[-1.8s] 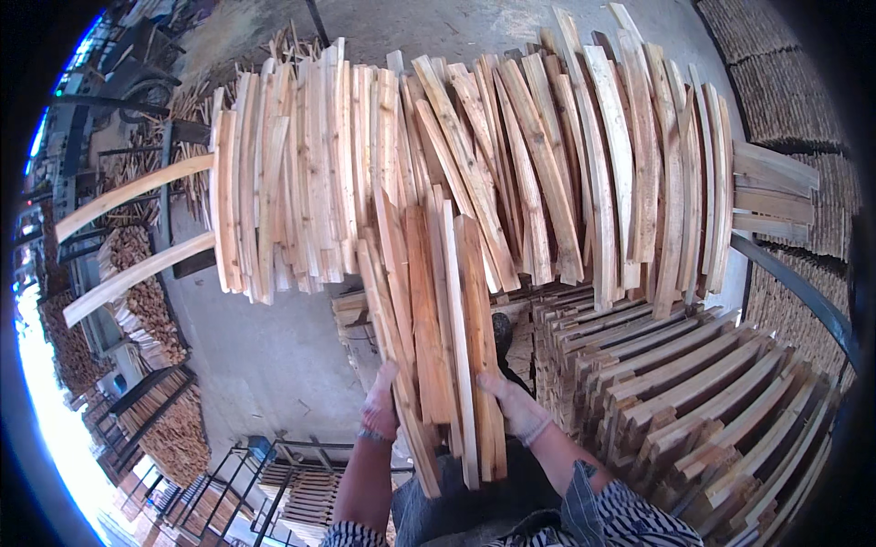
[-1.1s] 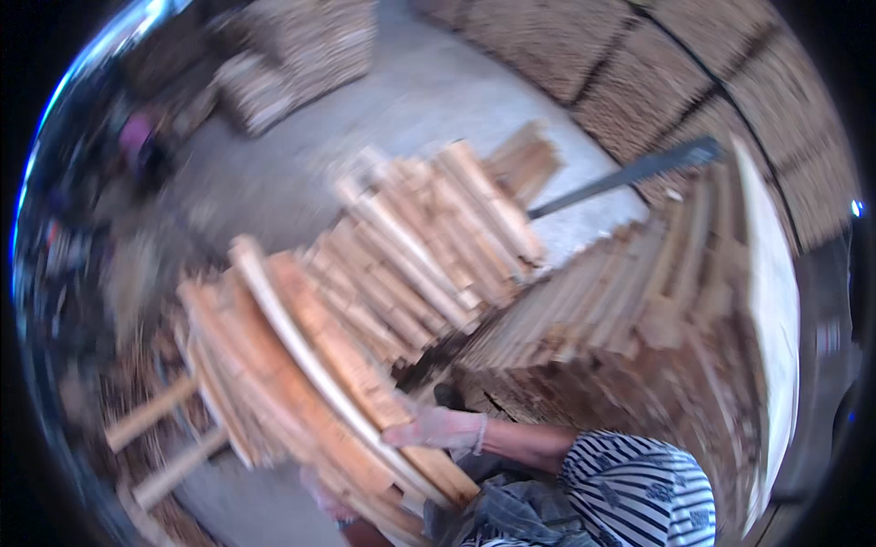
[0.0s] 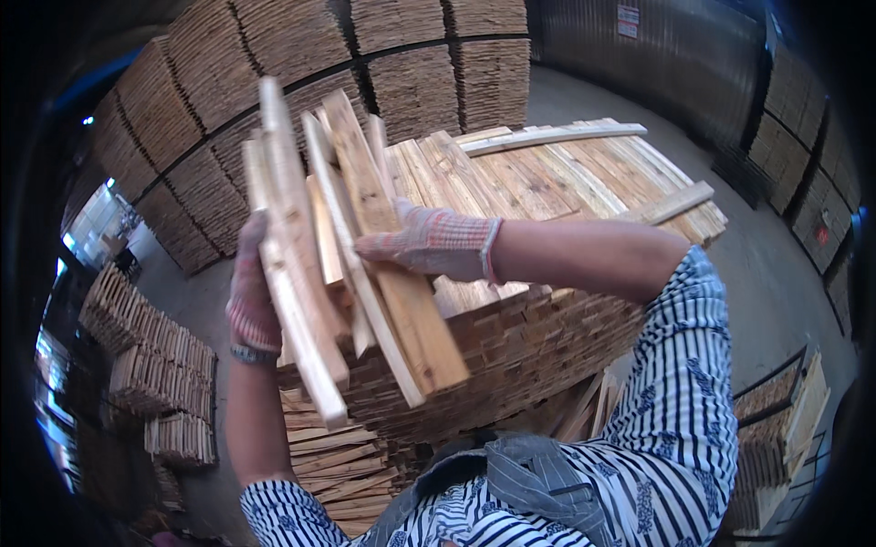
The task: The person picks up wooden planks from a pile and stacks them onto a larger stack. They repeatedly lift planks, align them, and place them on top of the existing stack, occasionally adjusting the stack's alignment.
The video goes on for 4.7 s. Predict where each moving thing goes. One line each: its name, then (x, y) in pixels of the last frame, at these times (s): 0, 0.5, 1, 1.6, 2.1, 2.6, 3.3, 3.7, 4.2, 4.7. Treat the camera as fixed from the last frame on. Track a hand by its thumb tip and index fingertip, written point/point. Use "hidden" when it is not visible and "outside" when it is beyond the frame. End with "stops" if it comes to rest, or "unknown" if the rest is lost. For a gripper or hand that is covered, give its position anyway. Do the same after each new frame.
bundle of wooden planks: (342, 246) (363, 251) (371, 262) (369, 257) (370, 257) (365, 252) (366, 251) (364, 258) (370, 259) (374, 264)
pair of wooden planks: hidden (478, 201) (572, 197) (611, 169) (609, 162) (613, 168) (613, 168) (597, 160) (563, 176) (522, 200)
short wooden plank: hidden (374, 217) (374, 224) (381, 226) (386, 223) (376, 228) (376, 238) (372, 238) (386, 232) (393, 219)
small dark wood scrap: hidden hidden hidden (509, 152) (509, 152) (509, 152) (650, 81) hidden hidden hidden
left hand: (259, 216)/(314, 218) (323, 233)/(346, 237) (324, 235)/(358, 243) (317, 238)/(357, 245) (316, 237)/(351, 242) (314, 242)/(347, 247) (315, 244)/(343, 248) (317, 243)/(343, 246) (320, 241)/(344, 242) (317, 225)/(350, 226)
right hand: (354, 241)/(377, 233) (448, 180)/(448, 200) (563, 191)/(575, 156) (602, 177)/(605, 144) (573, 136)/(574, 116) (500, 181)/(505, 174) (610, 123)/(626, 99) (580, 159)/(577, 130) (535, 166)/(541, 152) (397, 203)/(411, 186)

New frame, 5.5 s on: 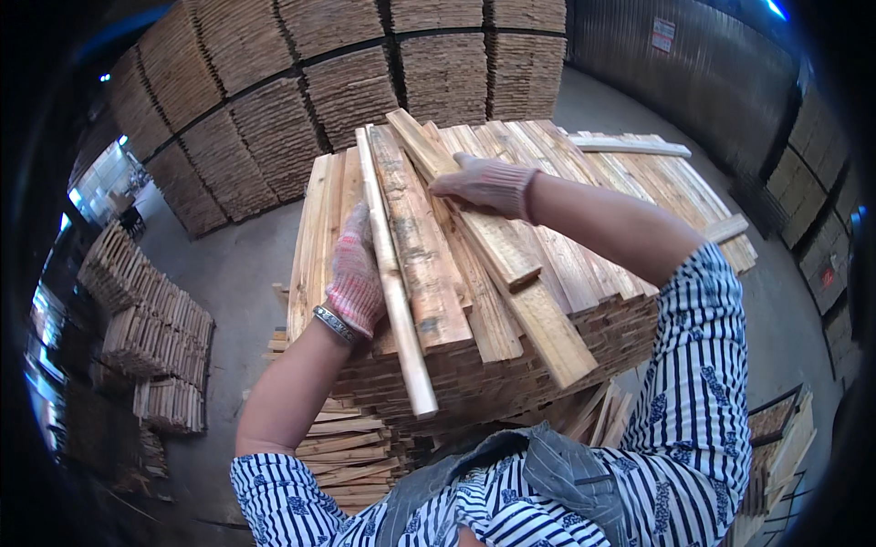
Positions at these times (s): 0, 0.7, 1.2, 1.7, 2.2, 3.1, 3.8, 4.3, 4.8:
bundle of wooden planks: (424, 246) (396, 248) (396, 231) (404, 243) (400, 243) (405, 237) (399, 248) (392, 238) (400, 236)
few long wooden planks: (500, 267) (585, 143) (570, 52) (575, 187) (611, 165) (658, 199) (633, 199) (629, 218) (629, 218)
short wooden plank: (465, 198) (588, 99) (529, 128) (480, 155) (480, 155) (480, 155) (480, 155) (522, 127) (641, 167)
left hand: (370, 203)/(410, 204) (365, 211)/(403, 212) (364, 211)/(403, 211) (370, 209)/(411, 211) (370, 210)/(404, 213) stops
right hand: (447, 198)/(445, 189) (547, 47)/(537, 10) (539, 80)/(584, 39) (557, 189)/(558, 143) (592, 156)/(590, 140) (636, 177)/(630, 158) (578, 162)/(591, 141) (530, 137)/(524, 125) (678, 212)/(671, 205)

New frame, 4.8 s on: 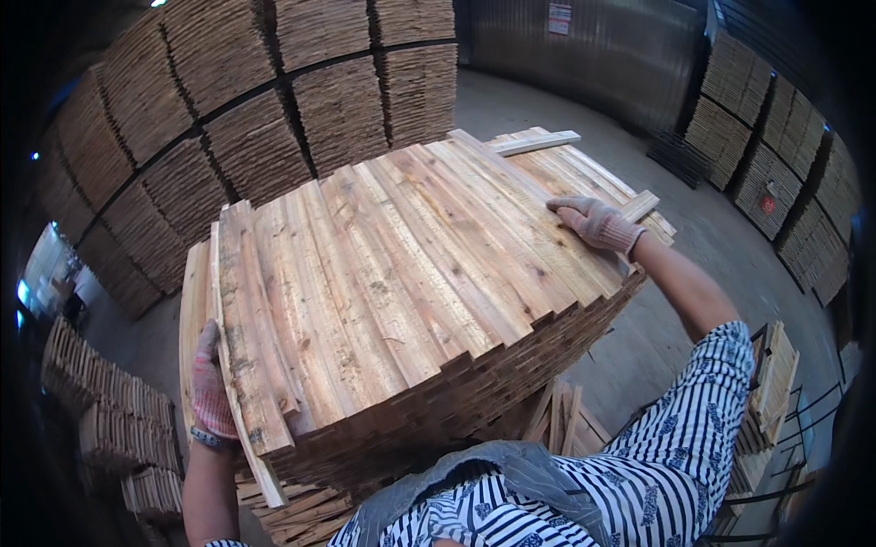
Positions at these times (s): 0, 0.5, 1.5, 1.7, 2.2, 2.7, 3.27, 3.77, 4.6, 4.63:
bundle of wooden planks: (246, 335) (247, 341) (244, 123) (273, 149) (321, 278) (338, 278) (334, 274) (339, 270) (564, 150) (563, 150)
left hand: (213, 322)/(249, 314) (219, 310)/(243, 302) (221, 130)/(217, 107) (206, 101)/(229, 105) (315, 210)/(329, 232) (330, 213)/(346, 241) (325, 214)/(337, 241) (331, 213)/(344, 241) (450, 123)/(442, 138) (449, 136)/(431, 149)
right hand: (558, 215)/(551, 206) (236, 293)/(256, 254) (265, 200)/(290, 115) (277, 112)/(300, 61) (511, 235)/(513, 189) (563, 166)/(554, 175) (561, 171)/(551, 149) (571, 169)/(570, 163) (515, 152)/(508, 125) (530, 153)/(527, 126)

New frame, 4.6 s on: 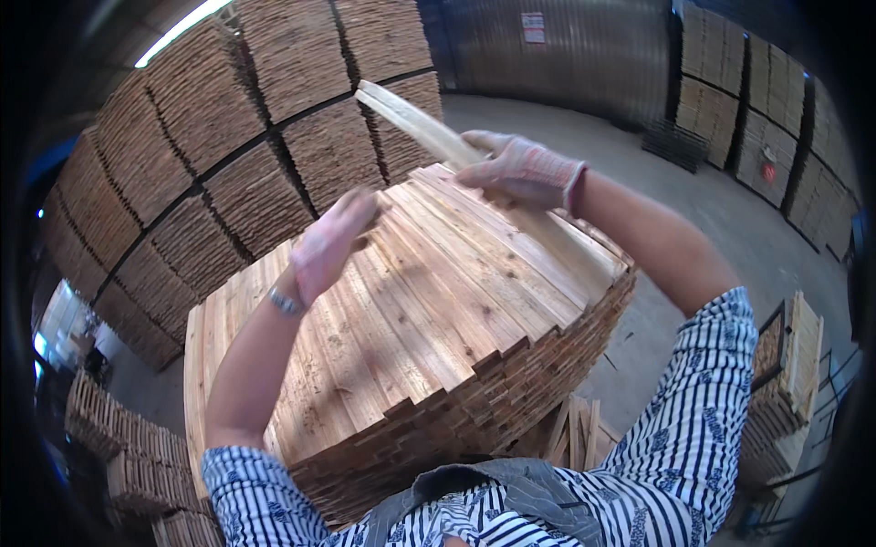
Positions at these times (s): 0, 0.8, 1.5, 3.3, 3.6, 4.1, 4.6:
bundle of wooden planks: (486, 178) (572, 169) (460, 218) hidden hidden hidden hidden
left hand: (372, 189)/(374, 198) (353, 295)/(333, 270) (365, 342)/(349, 316) outside outside outside outside
right hand: (457, 188)/(464, 155) (573, 174)/(573, 168) (503, 344)/(472, 346) (440, 538)/(436, 537) (435, 542)/(431, 540) outside outside

